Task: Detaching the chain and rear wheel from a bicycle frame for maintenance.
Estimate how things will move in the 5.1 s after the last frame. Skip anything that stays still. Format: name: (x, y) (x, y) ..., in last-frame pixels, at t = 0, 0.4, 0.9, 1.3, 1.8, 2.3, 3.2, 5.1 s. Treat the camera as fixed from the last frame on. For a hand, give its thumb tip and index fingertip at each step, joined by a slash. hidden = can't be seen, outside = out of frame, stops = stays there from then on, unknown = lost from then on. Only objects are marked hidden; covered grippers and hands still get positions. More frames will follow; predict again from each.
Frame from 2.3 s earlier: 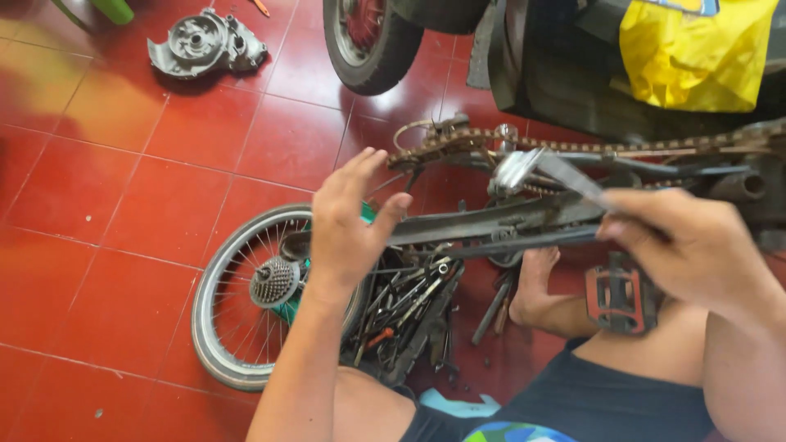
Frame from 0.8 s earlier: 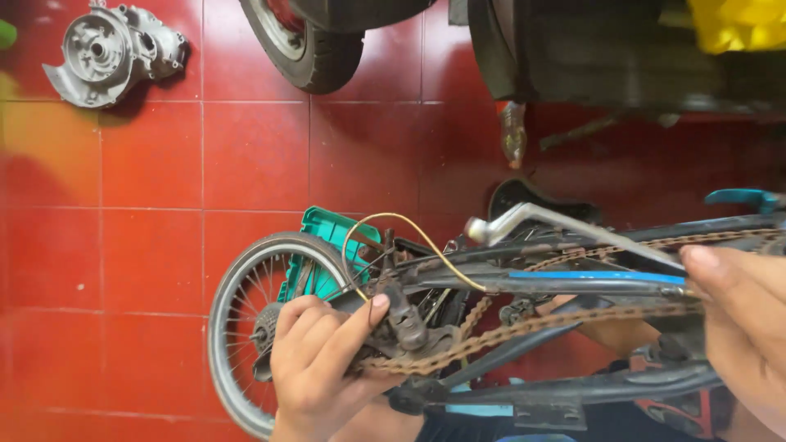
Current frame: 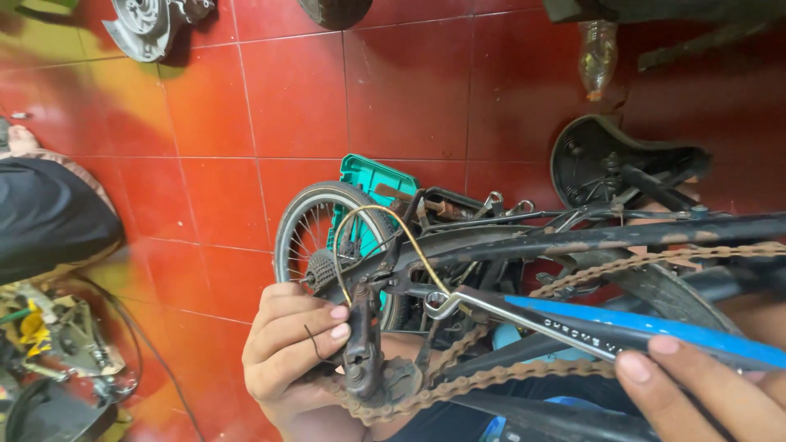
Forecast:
offset ring wrench: (547, 325) hidden outside outside (487, 410) outside hidden (509, 296)
left hand: (377, 351)/(348, 331) (382, 349)/(349, 317) (372, 364)/(327, 327) (363, 377)/(326, 340) (366, 338)/(324, 283) (383, 364)/(348, 315) (361, 354)/(270, 353) (321, 388)/(295, 405)
right hand: (645, 382)/(629, 370) (657, 377)/(626, 346) (638, 389)/(576, 374) (529, 341)/(486, 321) (510, 308)/(475, 271) (547, 353)/(513, 307) unknown

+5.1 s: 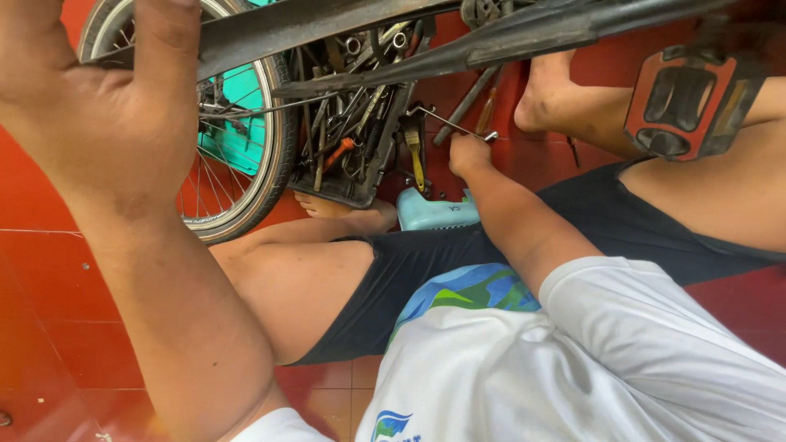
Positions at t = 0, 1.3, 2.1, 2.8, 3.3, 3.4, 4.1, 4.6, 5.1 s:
left hand: outside (229, 32)/outside (192, 40)/outside (202, 54)/outside (192, 62)/outside (197, 61)/outside outside (160, 60)/outside (206, 121)/(181, 61)
right hand: (459, 162)/(463, 159) (440, 179)/(437, 164) (458, 129)/(442, 123) (448, 135)/(443, 124) (447, 156)/(448, 135) (442, 159)/(449, 137) (437, 172)/(440, 159) (434, 174)/(444, 169) (414, 153)/(414, 129)

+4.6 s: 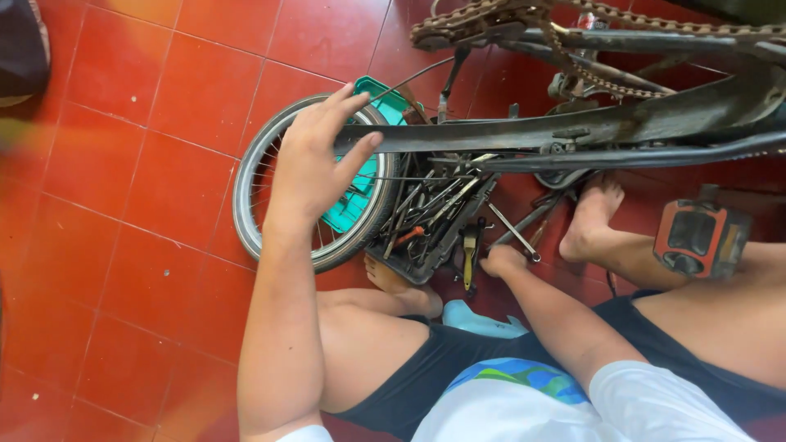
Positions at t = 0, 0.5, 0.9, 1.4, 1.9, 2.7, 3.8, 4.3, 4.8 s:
black and blue bicycle frame with rusty chain: (651, 104) (651, 104) (651, 104) (651, 104) (651, 104) (668, 73) (684, 69) (633, 87) (585, 102)
left hand: (375, 144)/(361, 98) (367, 180)/(361, 142) (395, 189)/(395, 148) (467, 178)/(462, 141) (486, 117)/(482, 117) (491, 113)/(489, 125) (463, 117)/(453, 104) (453, 109)/(447, 76) (440, 111)/(428, 61)
right hand: (485, 262)/(494, 261) (482, 237)/(484, 220) (583, 224)/(594, 199) (622, 218)/(606, 205) (604, 231)/(575, 170) (537, 246)/(533, 223) (492, 247)/(500, 235) (507, 238)/(519, 228) (514, 236)/(519, 230)

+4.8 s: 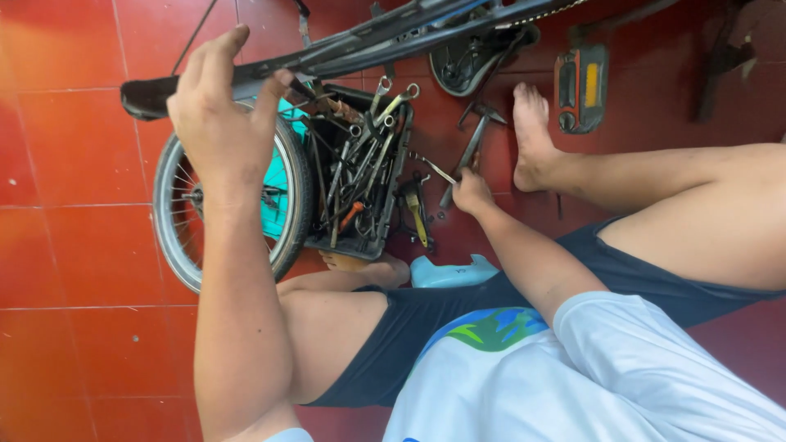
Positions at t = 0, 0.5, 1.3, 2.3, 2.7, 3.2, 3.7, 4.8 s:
slim silver ring wrench: hidden hidden hidden (447, 131) (432, 131) (433, 124) (428, 121) (459, 147)
black and blue bicycle frame with rusty chain: (424, 18) (370, 40) outside outside stops
left hand: (287, 78)/(239, 26) (275, 77)/(250, 47) (283, 92)/(263, 57) (407, 168)/(431, 153) (376, 177)/(394, 155) (357, 183)/(375, 145) (353, 167)/(361, 139) (495, 183)/(474, 186)
right hand: (460, 184)/(464, 178) (434, 204)/(424, 192) (444, 202)/(443, 201) (504, 101)/(475, 107) (525, 87)/(506, 76) (533, 88)/(511, 84) (528, 99)/(507, 97) (474, 148)/(478, 106)

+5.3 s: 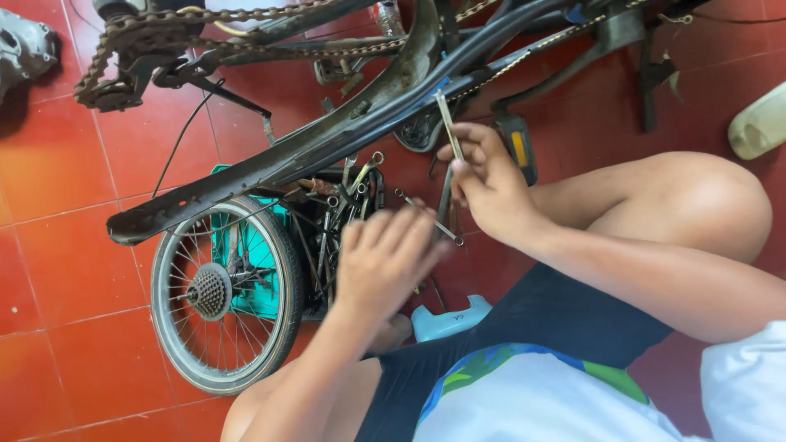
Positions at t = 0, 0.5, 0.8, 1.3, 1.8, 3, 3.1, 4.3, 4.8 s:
slim silver ring wrench: (452, 135) (433, 111) (429, 88) (430, 94) (444, 79) (420, 109) (433, 120) (452, 90) (429, 113)
black and blue bicycle frame with rusty chain: (418, 71) (391, 69) (396, 58) (392, 63) (388, 61) (370, 67) (377, 75) (377, 77) (377, 81)
left hand: (448, 239)/(436, 211) (367, 182)/(353, 140) (365, 181)/(352, 131) (368, 157)/(331, 121) (371, 154)/(333, 121) (353, 150)/(334, 134) (355, 152)/(338, 133) (343, 152)/(334, 123) (343, 153)/(340, 126)
right hand: (456, 166)/(453, 133) (441, 125)/(429, 96) (449, 128)/(439, 80) (463, 129)/(441, 76) (481, 98)/(441, 70) (420, 180)/(430, 108) (436, 170)/(436, 106) (473, 99)/(456, 79) (456, 162)/(441, 103)

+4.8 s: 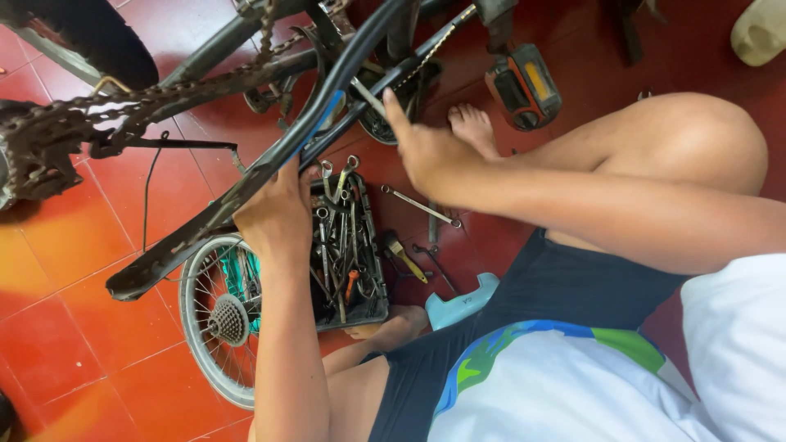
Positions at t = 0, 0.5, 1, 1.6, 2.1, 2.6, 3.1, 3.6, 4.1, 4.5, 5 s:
slim silver ring wrench: (379, 107) (392, 94) (401, 79) (389, 78) (387, 77) (392, 77) (388, 74) (389, 78) (379, 106) (380, 124) (403, 85)
black and blue bicycle frame with rusty chain: (317, 88) (329, 83) (328, 84) (322, 83) (320, 76) (321, 78) (326, 76) (327, 80) (326, 77) (328, 71) (335, 79)
left hand: (302, 169)/(291, 143) (302, 170)/(289, 151) (304, 168)/(288, 157) (300, 166)/(285, 156) (299, 165)/(284, 149) (299, 165)/(283, 149) (316, 164)/(291, 156) (316, 163)/(292, 175) (316, 165)/(294, 161) stops
right hand: (419, 151)/(390, 94) (399, 122)/(376, 74) (429, 95)/(403, 74) (429, 88)/(395, 73) (427, 91)/(391, 66) (428, 85)/(396, 71) (424, 87)/(394, 71) (462, 154)/(398, 76) (409, 134)/(385, 100) (386, 160)/(374, 92) (434, 86)/(411, 71)

